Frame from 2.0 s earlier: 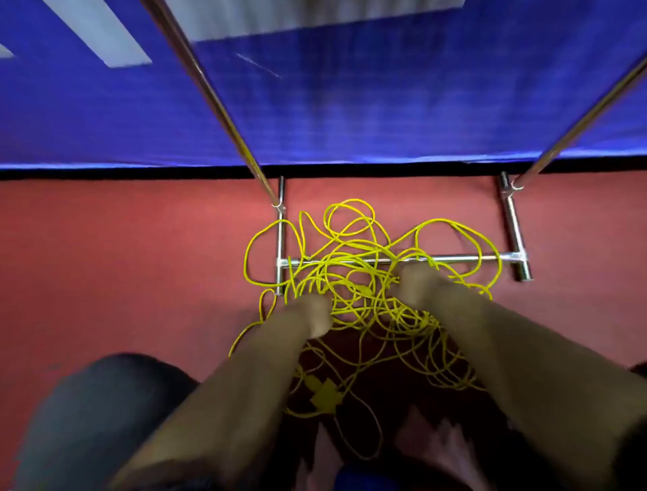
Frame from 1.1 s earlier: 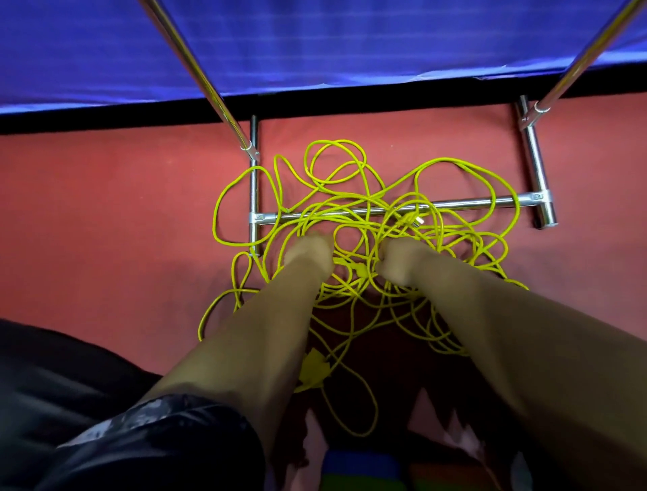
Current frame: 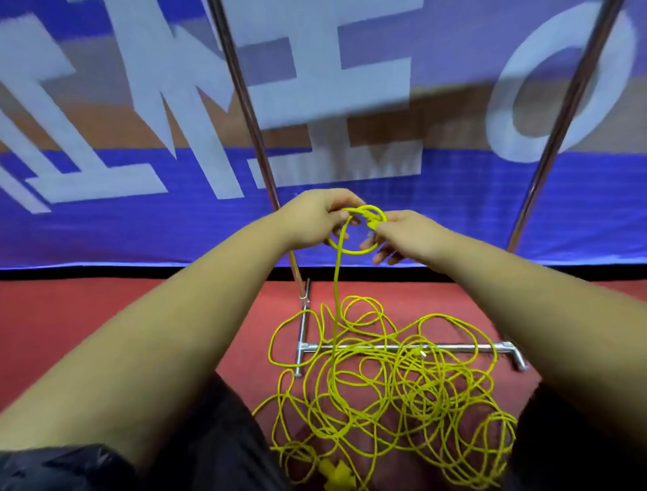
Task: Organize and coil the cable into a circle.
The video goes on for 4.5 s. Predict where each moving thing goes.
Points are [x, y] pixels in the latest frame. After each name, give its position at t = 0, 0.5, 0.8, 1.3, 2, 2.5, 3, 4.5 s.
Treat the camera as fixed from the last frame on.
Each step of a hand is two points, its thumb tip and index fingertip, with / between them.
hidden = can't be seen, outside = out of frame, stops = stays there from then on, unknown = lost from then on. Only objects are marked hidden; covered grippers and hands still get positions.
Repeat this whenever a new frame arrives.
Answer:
yellow power cable: [389, 380] [367, 375] [366, 368] [377, 375] [396, 364] [394, 364] [393, 364] [400, 359]
left hand: [340, 215]/[362, 207] [284, 185]/[293, 181] [304, 188]/[310, 173] [359, 246]/[368, 238] [348, 271]/[348, 266] [349, 239]/[351, 238] [331, 219]/[332, 228] [380, 318]/[393, 292]
right hand: [377, 231]/[369, 237] [376, 220]/[354, 223] [413, 251]/[365, 240] [355, 238]/[369, 225] [437, 235]/[421, 232] [413, 256]/[425, 274] [383, 244]/[391, 266] [403, 198]/[386, 200]

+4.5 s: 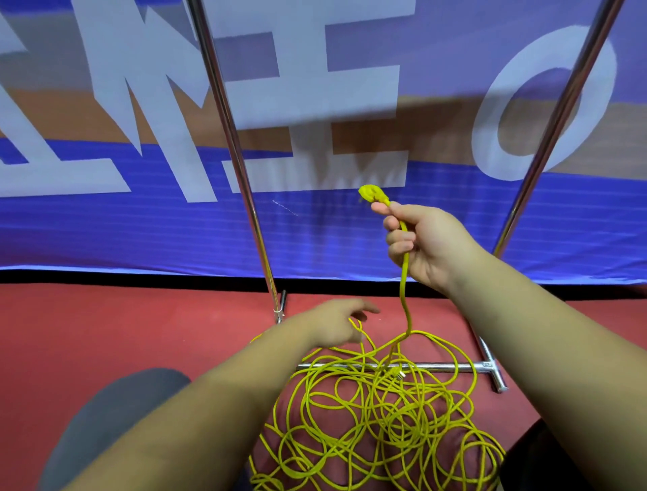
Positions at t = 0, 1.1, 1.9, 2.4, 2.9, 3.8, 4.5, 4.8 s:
yellow power cable: [382, 390] [379, 392] [371, 397] [375, 396] [386, 391] [388, 395] stops
left hand: [361, 339]/[375, 311] [347, 274]/[345, 288] [349, 231]/[349, 238] [361, 326]/[364, 317] [401, 291]/[402, 309] [418, 324]/[412, 340] [324, 225]/[329, 232] [337, 239]/[322, 247]
right hand: [390, 209]/[372, 211] [405, 210]/[410, 229] [376, 236]/[372, 256] [390, 225]/[389, 241] [434, 192]/[425, 209] [389, 243]/[390, 254] [376, 228]/[369, 244] [387, 218]/[379, 232]

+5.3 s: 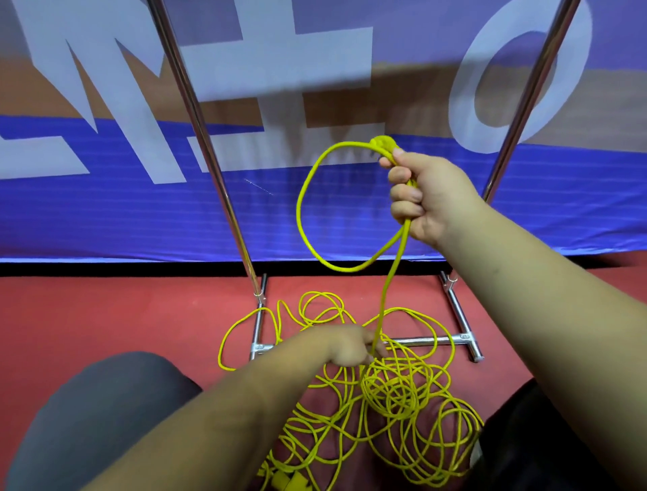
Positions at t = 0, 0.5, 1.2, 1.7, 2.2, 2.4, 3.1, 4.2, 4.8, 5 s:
yellow power cable: [372, 375] [366, 369] [354, 373] [351, 376] [348, 373] stops
left hand: [368, 358]/[381, 353] [334, 262]/[335, 272] [307, 224]/[306, 217] [331, 242]/[330, 228] [339, 327]/[342, 316] [318, 294]/[328, 299] [313, 221]/[316, 224] [347, 276]/[348, 280] [292, 193]/[300, 183] [292, 190]/[307, 176]
right hand: [393, 157]/[383, 165] [438, 144]/[427, 155] [386, 178]/[382, 191] [360, 214]/[364, 226] [375, 194]/[379, 200] [395, 192]/[399, 208] [342, 219]/[343, 229] [382, 187]/[369, 200] [372, 230]/[369, 242] [371, 238]/[366, 249]

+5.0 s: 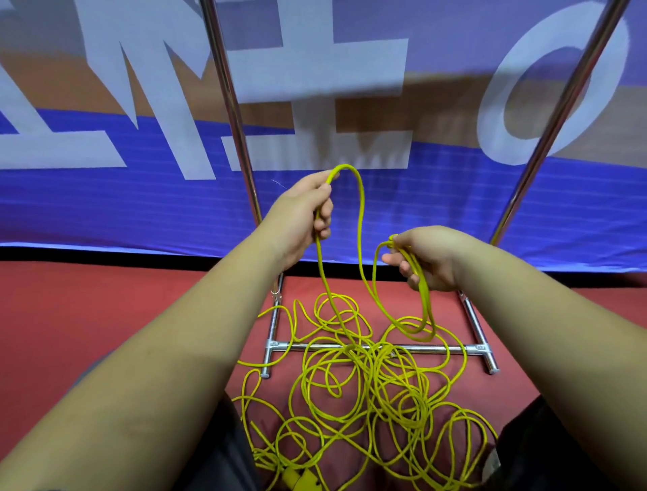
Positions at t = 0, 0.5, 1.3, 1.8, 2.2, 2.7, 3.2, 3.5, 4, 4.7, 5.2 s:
yellow power cable: [372, 368] [370, 370] [371, 372] [375, 378] [388, 383] [388, 379] [386, 378] [384, 376] [386, 372] [382, 374] [379, 372]
left hand: [326, 190]/[340, 178] [369, 239]/[382, 218] [375, 285]/[399, 270] [379, 317]/[374, 330] [372, 354]/[369, 359] [391, 320]/[391, 328] [409, 331]/[400, 342] [361, 352]/[365, 356] [339, 325]/[335, 334] [345, 214]/[349, 221] [354, 225]/[352, 230]
right hand: [396, 241]/[392, 252] [410, 195]/[389, 223] [406, 205]/[394, 206] [424, 194]/[416, 203] [446, 182]/[440, 199] [447, 184]/[434, 205] [436, 192]/[431, 205] [443, 183]/[434, 197] [454, 169]/[444, 186] [398, 223]/[395, 239] [383, 228]/[379, 238]

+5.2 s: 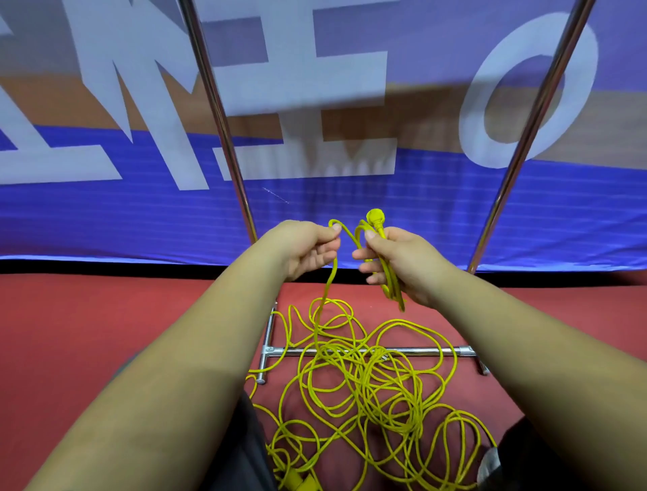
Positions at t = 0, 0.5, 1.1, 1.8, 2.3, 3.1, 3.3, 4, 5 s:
left hand: [339, 230]/[337, 235] [318, 223]/[325, 226] [353, 297]/[356, 308] [389, 289]/[399, 300] [364, 352]/[366, 359] [344, 324]/[337, 333] [341, 290]/[337, 299] [339, 191]/[342, 203] [369, 300]/[365, 314]
right hand: [366, 232]/[363, 242] [345, 250]/[347, 250] [398, 198]/[395, 202] [399, 201]/[395, 214] [394, 207]/[385, 209] [413, 177]/[409, 193] [408, 188]/[405, 206] [372, 212]/[370, 234] [395, 190]/[396, 199]

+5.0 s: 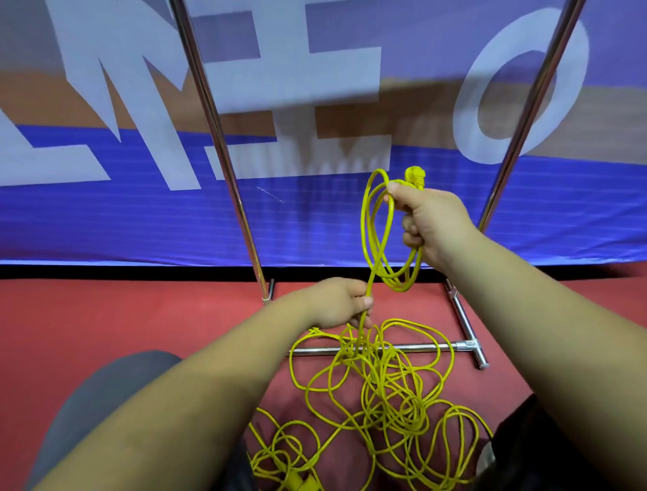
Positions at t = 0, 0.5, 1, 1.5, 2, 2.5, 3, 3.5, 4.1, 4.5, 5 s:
left hand: [368, 299]/[365, 312] [327, 222]/[332, 239] [354, 247]/[353, 245] [365, 261]/[370, 249] [371, 286]/[381, 275] [359, 327]/[359, 326] [307, 324]/[326, 326] [279, 321]/[287, 318] [307, 241]/[318, 242] [298, 257]/[338, 261] [338, 226]/[354, 215]
right hand: [393, 187]/[394, 196] [393, 235]/[392, 235] [378, 226]/[372, 237] [373, 213]/[368, 229] [385, 205]/[377, 217] [395, 196]/[385, 207] [410, 184]/[390, 192] [415, 198]/[394, 214] [378, 251]/[405, 256] [383, 247]/[397, 251] [361, 247]/[360, 250]

